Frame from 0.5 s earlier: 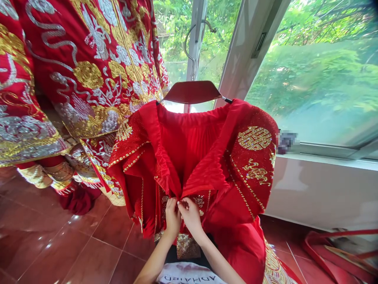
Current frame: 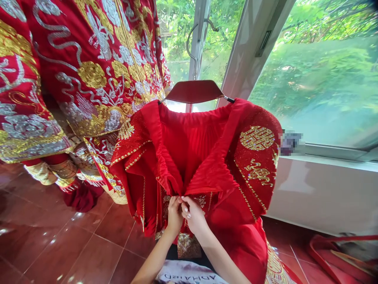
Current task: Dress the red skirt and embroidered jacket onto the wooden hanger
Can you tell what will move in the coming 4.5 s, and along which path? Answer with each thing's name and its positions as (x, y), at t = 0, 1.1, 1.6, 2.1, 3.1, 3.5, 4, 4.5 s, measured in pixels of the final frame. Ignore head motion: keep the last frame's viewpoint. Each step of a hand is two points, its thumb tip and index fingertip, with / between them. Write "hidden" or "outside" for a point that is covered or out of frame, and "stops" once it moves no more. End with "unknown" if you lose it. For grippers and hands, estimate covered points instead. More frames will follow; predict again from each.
red pleated skirt: (194, 177) (194, 174) (198, 159) (194, 171) (202, 176) (199, 174) (200, 166) (202, 168)
right hand: (182, 197)/(183, 205) (182, 189)/(179, 198) (198, 164)/(187, 176) (189, 179)/(184, 195) (273, 91)/(251, 115) (213, 160)/(212, 161) (190, 173)/(188, 179) (187, 180)/(185, 186)

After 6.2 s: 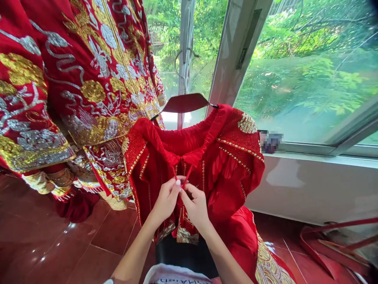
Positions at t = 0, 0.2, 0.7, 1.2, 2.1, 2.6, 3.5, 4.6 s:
left hand: (180, 180)/(187, 180) (184, 182)/(181, 192) (132, 148)/(128, 150) (172, 154)/(164, 148) (177, 140)/(172, 142) (162, 150)/(163, 147) (186, 146)/(185, 149) (181, 148)/(184, 148)
right hand: (180, 188)/(182, 198) (181, 188)/(181, 195) (221, 142)/(220, 142) (199, 151)/(197, 147) (207, 135)/(208, 138) (207, 146)/(202, 133) (188, 143)/(176, 129) (194, 145)/(194, 123)

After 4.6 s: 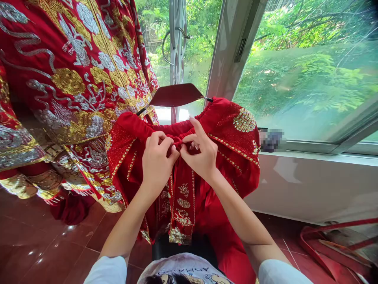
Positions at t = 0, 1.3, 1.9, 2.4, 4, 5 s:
red pleated skirt: (184, 174) (184, 175) (183, 177) stops
left hand: (171, 147)/(174, 148) (165, 140)/(161, 139) (162, 142)/(158, 141) (159, 141)/(157, 142) (135, 117)/(129, 125) (127, 160)/(123, 159)
right hand: (186, 144)/(184, 118) (192, 139)/(181, 131) (199, 135)/(190, 128) (203, 133)/(193, 137) (220, 109)/(217, 115) (224, 156)/(241, 136)

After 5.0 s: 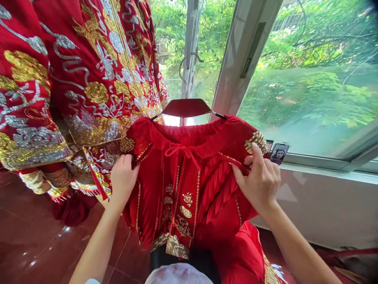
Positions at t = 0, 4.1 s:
red and gold embroidered jacket: (247, 259) (35, 227)
left hand: (138, 164)/(134, 162) outside
right hand: (232, 165)/(248, 148) (121, 128)/(128, 128)

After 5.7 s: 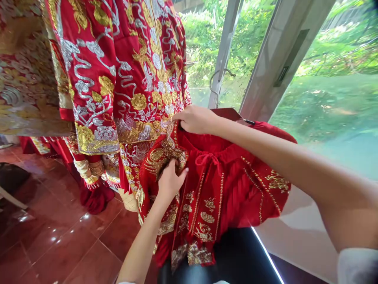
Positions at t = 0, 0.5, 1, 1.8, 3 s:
red and gold embroidered jacket: (157, 177) (168, 189) (169, 190) (172, 188) (175, 184)
wooden hanger: (226, 114) (222, 114) (215, 115) (216, 115) (229, 115)
left hand: (183, 170)/(181, 168) (184, 134)/(180, 131) (187, 129)/(181, 132) (194, 127)/(191, 117) (217, 120)/(234, 106)
right hand: (184, 121)/(174, 123) (181, 120)/(178, 122) (213, 131)/(211, 136) (213, 130)/(208, 136) (259, 112)/(251, 108)

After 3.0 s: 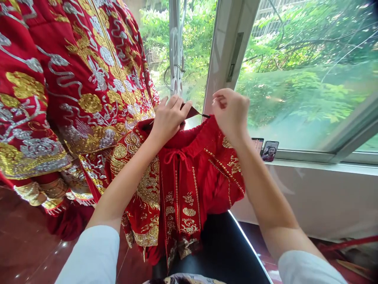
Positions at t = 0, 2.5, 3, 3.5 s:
red and gold embroidered jacket: (145, 189) hidden (138, 188) (132, 153)
wooden hanger: (188, 112) (165, 114) (169, 114) (172, 114)
left hand: (178, 118)/(190, 103) (192, 109)/(192, 113) (205, 109)/(214, 106) (202, 107)/(204, 114)

